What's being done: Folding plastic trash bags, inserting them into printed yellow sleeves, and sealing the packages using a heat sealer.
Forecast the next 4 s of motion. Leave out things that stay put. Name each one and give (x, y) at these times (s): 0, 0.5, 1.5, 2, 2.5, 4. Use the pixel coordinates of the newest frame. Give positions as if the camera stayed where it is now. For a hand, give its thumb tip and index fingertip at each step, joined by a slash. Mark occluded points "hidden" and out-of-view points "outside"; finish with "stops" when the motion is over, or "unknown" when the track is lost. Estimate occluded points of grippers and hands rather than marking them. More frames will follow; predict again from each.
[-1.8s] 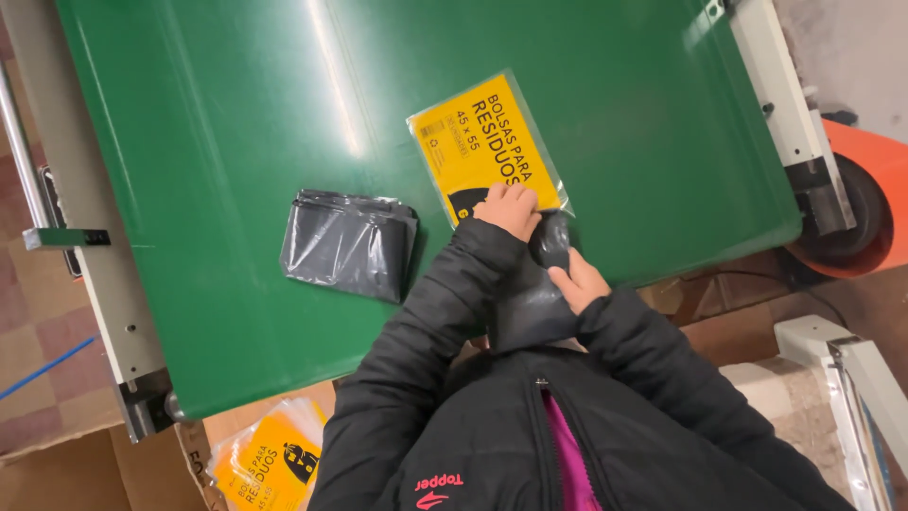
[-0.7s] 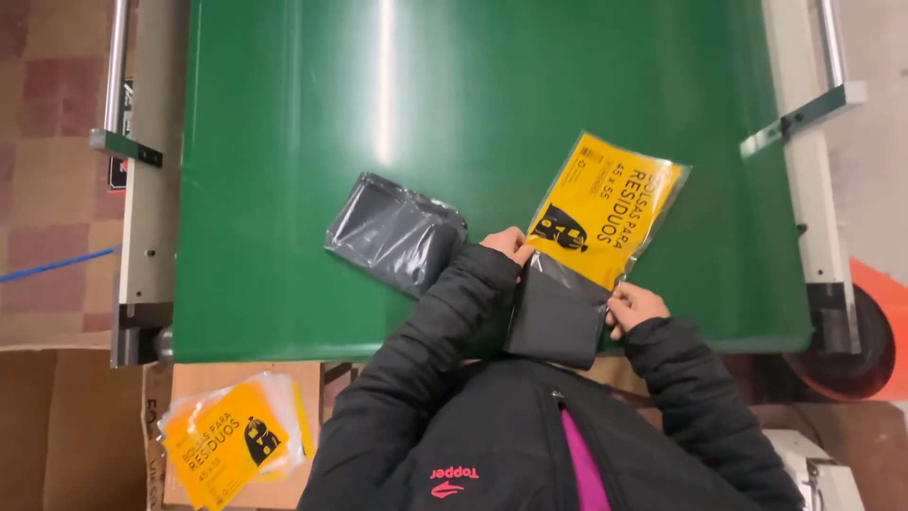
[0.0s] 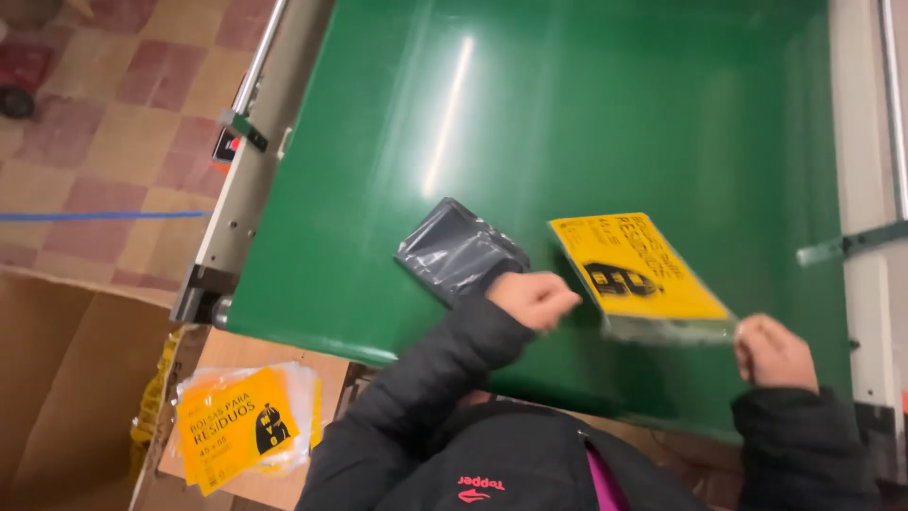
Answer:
yellow printed sleeve: (638, 277) (514, 285) stops
folded black trash bags: (458, 253) (475, 251) (446, 266) (446, 266) (446, 266) (456, 361)
yellow printed sleeve: (237, 426) (237, 426) (222, 417) (178, 424) (424, 245) (404, 247)
left hand: (575, 297)/(565, 307) (438, 230)/(431, 219) (282, 397)/(267, 400) (216, 377)/(220, 376) (450, 278)/(448, 273) (432, 310)/(422, 305)
right hand: (743, 329)/(736, 344) (467, 264)/(477, 201) unknown

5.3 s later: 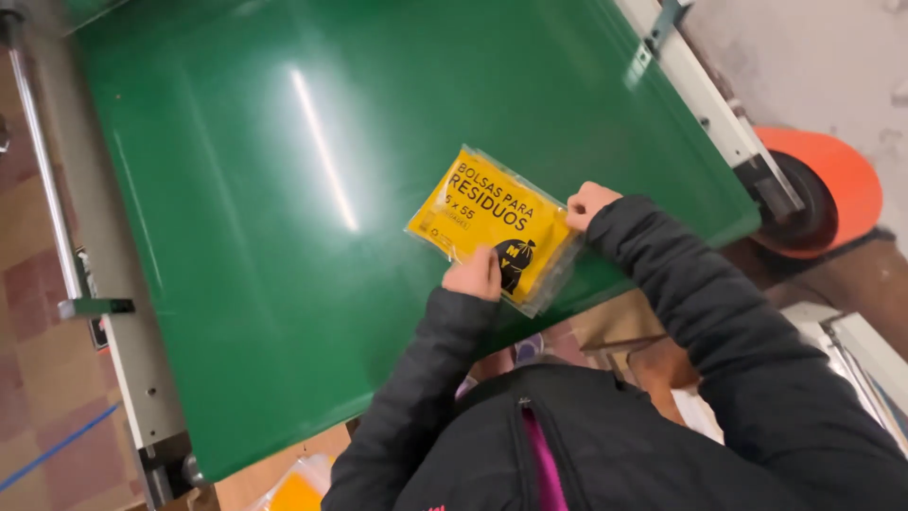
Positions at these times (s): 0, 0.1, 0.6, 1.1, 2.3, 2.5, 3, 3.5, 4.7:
yellow printed sleeve: (492, 227) (498, 233) (505, 227) (620, 344) (779, 456) (790, 439) (783, 430) (788, 429) (826, 440)
white heat sealer arm: (872, 362) (872, 362) (872, 362) (872, 362) (872, 362) (872, 362) (872, 362) (872, 362) (864, 424)
left hand: (498, 262)/(492, 249) (523, 240)/(506, 214) (556, 262)/(524, 201) (641, 349)/(648, 290) (825, 409)/(799, 398) (834, 393)/(802, 383) (833, 375)/(800, 365) (845, 371)/(813, 361) outside
right hand: (566, 216)/(573, 214) (572, 220)/(580, 219) (578, 229)/(587, 227) (666, 385)/(670, 382) outside outside outside outside outside

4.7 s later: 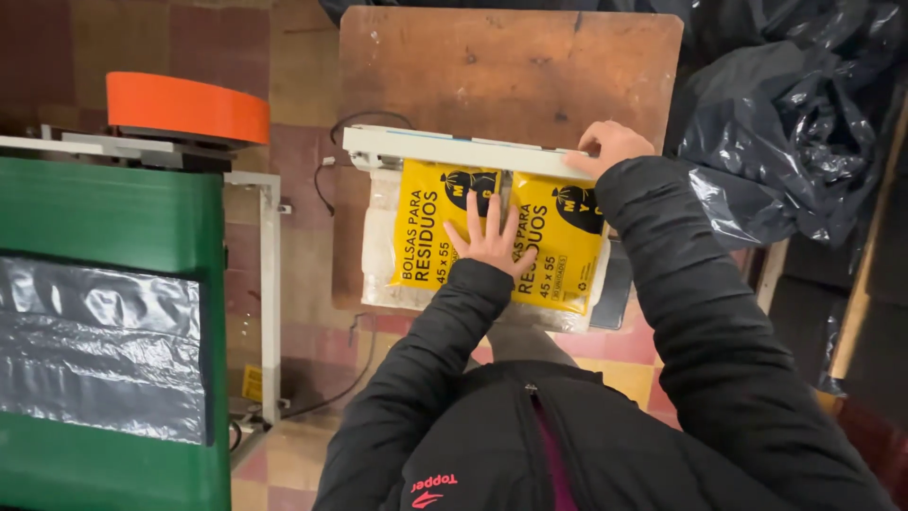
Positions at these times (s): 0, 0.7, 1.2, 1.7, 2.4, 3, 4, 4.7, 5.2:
yellow printed sleeve: (559, 244) (559, 244) (559, 244) (559, 244) (559, 244) (559, 244) (556, 239) (496, 271) (254, 420)
yellow printed sleeve: (444, 224) (444, 224) (444, 224) (444, 224) (444, 224) (444, 224) (460, 227) (372, 308) outside
white heat sealer arm: (490, 152) (499, 159) (502, 153) (500, 154) (499, 151) (499, 151) (526, 139) (526, 139) hidden
left hand: (535, 252)/(513, 204) (486, 223)/(465, 189) (481, 248)/(452, 209) (478, 259)/(446, 218) (477, 260)/(444, 221) (477, 263)/(443, 223) (454, 222)/(402, 197) (358, 336)/(335, 318) outside
right hand: (568, 157)/(584, 150) (563, 160)/(579, 151) (569, 159)/(584, 154) (568, 159)/(582, 153) (569, 156)/(583, 154) (567, 157)/(583, 155) (612, 229)/(611, 228) (494, 283)/(485, 263) (204, 467)/(195, 459)

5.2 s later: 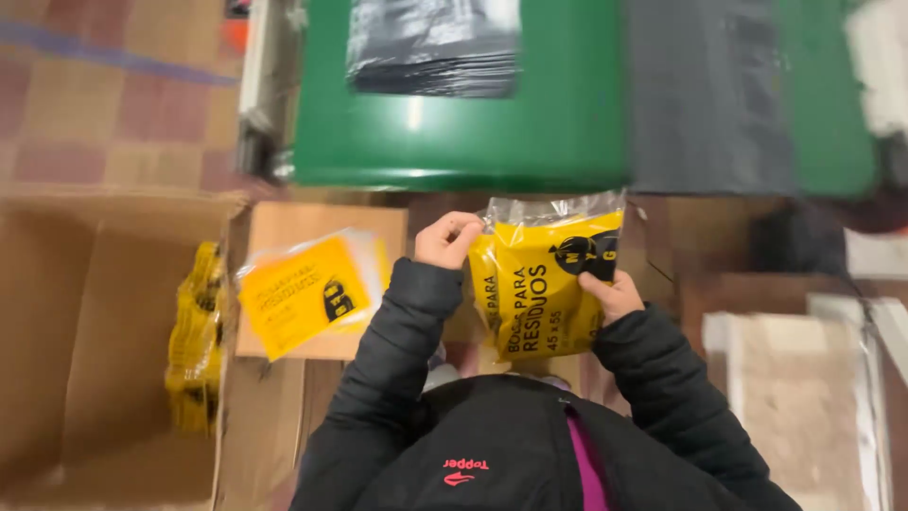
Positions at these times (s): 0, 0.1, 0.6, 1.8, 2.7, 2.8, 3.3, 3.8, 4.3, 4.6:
yellow printed sleeve: (560, 284) (557, 282) (438, 353) outside hidden hidden hidden hidden hidden hidden
yellow printed sleeve: (487, 288) (481, 286) (381, 399) outside hidden hidden hidden hidden hidden hidden
glossy black trash bag stack: (433, 43) (433, 43) (433, 43) (433, 43) (433, 43) (433, 43) (327, 80) (319, 72) (345, 64) (365, 58)
left hand: (471, 222)/(475, 217) (466, 229)/(468, 227) (305, 412)/(295, 415) outside (386, 317)/(380, 333) (410, 268)/(401, 273) (397, 155)/(385, 133) (390, 174)/(384, 157) (376, 214)/(377, 205) (372, 151)/(366, 146)
right hand: (583, 274)/(573, 263) (579, 279)/(568, 269) (442, 357)/(429, 351) outside (464, 292)/(460, 290) (489, 278)/(484, 276) (483, 211)/(478, 211) (422, 124)/(425, 148) (446, 150)/(466, 160) (452, 107)/(434, 137)

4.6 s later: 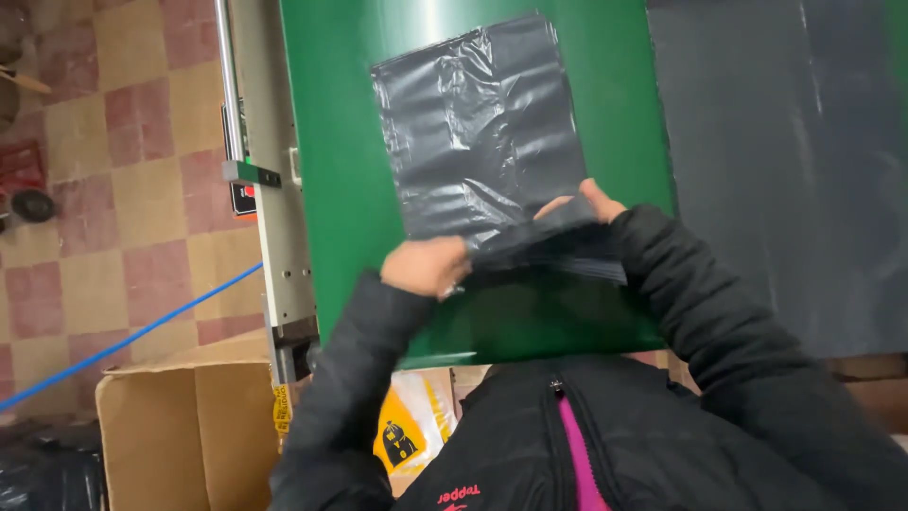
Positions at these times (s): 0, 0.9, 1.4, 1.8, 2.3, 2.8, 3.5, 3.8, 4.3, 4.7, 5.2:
glossy black trash bag stack: (490, 163) (484, 146) (472, 137) (479, 148) (488, 193) (481, 207) (482, 212) (482, 212) (480, 203) (523, 238) (530, 225)
left hand: (469, 267)/(462, 257) (418, 181)/(412, 174) (413, 176)/(411, 171) (418, 172)/(405, 172) (395, 175)/(382, 161) (303, 212)/(262, 208) (303, 196)/(284, 181) (458, 205)/(443, 172) (457, 288)/(439, 236) (485, 221)/(494, 246) (506, 236)/(490, 212)
right hand: (579, 177)/(543, 207) (542, 83)/(589, 56) (522, 45)/(543, 16) (539, 98)/(534, 66) (583, 161)/(569, 154) (454, 219)/(452, 168) (450, 204)/(449, 157) (476, 195)/(472, 161) (530, 208)/(539, 171) (537, 290)/(529, 273) (641, 352)/(624, 349)

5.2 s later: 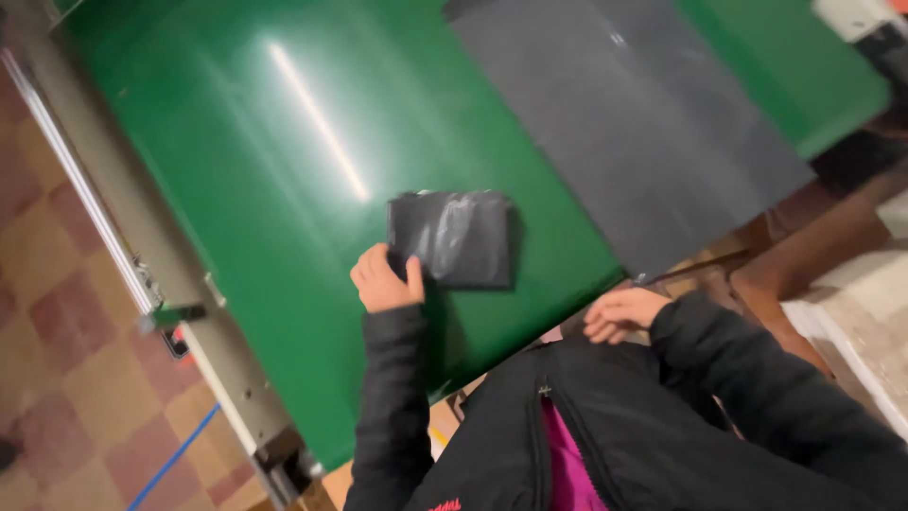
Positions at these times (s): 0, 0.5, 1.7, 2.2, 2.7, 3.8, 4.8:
dark grey trash bag stack: (624, 114) (630, 105) (564, 96) (606, 124) (611, 115) (663, 126) (623, 131)
left hand: (426, 259)/(402, 245) (643, 251)/(661, 231) (518, 131)/(511, 146) (498, 143)/(497, 149) (617, 130)/(590, 92) (610, 112)/(589, 113) (441, 442)/(441, 445)
right hand: (602, 304)/(588, 309) (711, 256)/(706, 243) outside (735, 92)/(704, 79) (585, 112)/(580, 73) (723, 129)/(700, 121) (630, 139)/(646, 128)

